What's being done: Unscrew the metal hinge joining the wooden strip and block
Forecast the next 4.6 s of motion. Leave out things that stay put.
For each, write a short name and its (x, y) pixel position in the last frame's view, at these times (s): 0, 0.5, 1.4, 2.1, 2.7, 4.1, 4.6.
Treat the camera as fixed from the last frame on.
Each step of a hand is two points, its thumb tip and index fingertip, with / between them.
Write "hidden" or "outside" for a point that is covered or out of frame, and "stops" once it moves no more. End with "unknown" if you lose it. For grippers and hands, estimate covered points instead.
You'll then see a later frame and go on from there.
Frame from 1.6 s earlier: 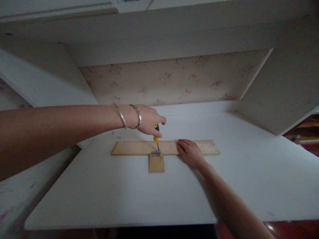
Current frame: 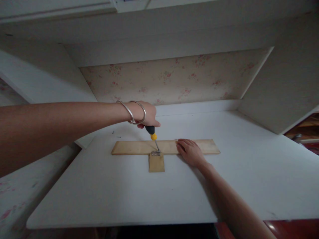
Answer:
black and yellow screwdriver: (154, 136) (157, 136) (158, 136) (154, 133) (125, 129) (96, 147) (89, 149)
small metal screw: (159, 151) (160, 151) (159, 151) (158, 151) hidden hidden (121, 131)
left hand: (161, 128)/(146, 128) (164, 132)/(158, 123) (160, 139)/(165, 127) (159, 119)/(151, 114) (119, 118)/(111, 125) (80, 149)/(83, 158) (73, 151)/(74, 159)
right hand: (179, 145)/(177, 143) (179, 146)/(177, 142) (179, 145)/(177, 142) (177, 145)/(175, 143) (158, 150)/(161, 149) (120, 131)/(120, 130) (120, 126)/(121, 126)

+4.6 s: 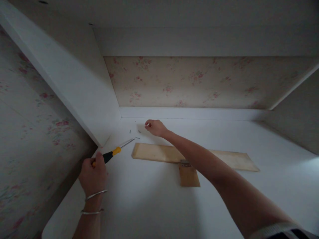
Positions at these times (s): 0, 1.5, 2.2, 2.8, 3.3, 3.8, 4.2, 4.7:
black and yellow screwdriver: (115, 152) (234, 158) (241, 167) (235, 166) (234, 165) (234, 166) (229, 166) (220, 159)
small square wooden block: (189, 177) (199, 181) (195, 179) (193, 178) (193, 178) (191, 176) (191, 177) (189, 174)
left hand: (99, 154)/(99, 162) (196, 176)/(191, 179) (193, 172)/(190, 175) (191, 171)/(187, 175) (190, 170)/(186, 175) (188, 170)/(184, 175) (188, 169)/(184, 175) (185, 168)/(184, 173)
right hand: (146, 128)/(145, 127) (239, 138)/(234, 141) (254, 154)/(253, 155) (241, 156)/(243, 155) (242, 154)/(244, 152) (241, 158)/(244, 156) (236, 158)/(237, 154) (222, 160)/(222, 151)

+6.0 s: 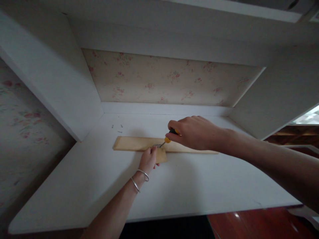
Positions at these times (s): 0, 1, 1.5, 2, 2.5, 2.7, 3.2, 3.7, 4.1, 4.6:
black and yellow screwdriver: (168, 139) (174, 138) (168, 132) (166, 130) (169, 130) (167, 129) (166, 130) (165, 131) (164, 130) (165, 128)
right hand: (169, 134)/(174, 132) (173, 129)/(181, 123) (168, 126)/(172, 122) (162, 124)/(164, 111) (165, 118)/(170, 114) (165, 124)/(161, 114) (161, 117)/(167, 118) (163, 127)/(156, 119) (161, 125)/(156, 117) (158, 115)/(165, 115)

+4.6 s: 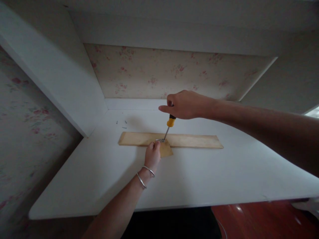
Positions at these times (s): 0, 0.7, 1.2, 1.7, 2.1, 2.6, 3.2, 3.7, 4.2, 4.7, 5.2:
right hand: (164, 109)/(171, 109) (165, 111)/(167, 107) (167, 111)/(165, 109) (165, 113)/(163, 108) (164, 109)/(170, 111) (171, 116)/(170, 115) (166, 116)/(173, 113) (166, 113)/(170, 113) (165, 114)/(164, 107) (161, 109)/(167, 111) (166, 116)/(158, 112)

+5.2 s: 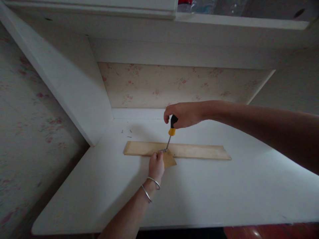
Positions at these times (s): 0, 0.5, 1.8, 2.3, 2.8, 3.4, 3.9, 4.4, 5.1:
right hand: (173, 127)/(165, 123) (167, 122)/(169, 121) (169, 127)/(163, 120) (166, 128)/(165, 121) (164, 126)/(169, 123) (171, 128)/(167, 126) (167, 125)/(171, 123) (166, 123)/(169, 122) (170, 124)/(174, 123)

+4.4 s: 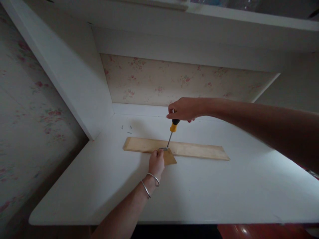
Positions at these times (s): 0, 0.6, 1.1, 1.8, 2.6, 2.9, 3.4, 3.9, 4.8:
black and yellow screwdriver: (173, 127) (175, 128) (175, 128) (175, 126) (150, 119) (138, 120) (135, 122) stops
small metal screw: (167, 147) (167, 147) (168, 147) (166, 146) (133, 133) (124, 130) (126, 129) (124, 130) (124, 133)
right hand: (170, 119)/(173, 119) (174, 120)/(177, 120) (174, 122)/(170, 117) (185, 120)/(177, 121) (155, 118)/(153, 115) (143, 119)/(141, 117) (142, 122)/(137, 126) (140, 121)/(138, 122) (136, 120)/(137, 120)

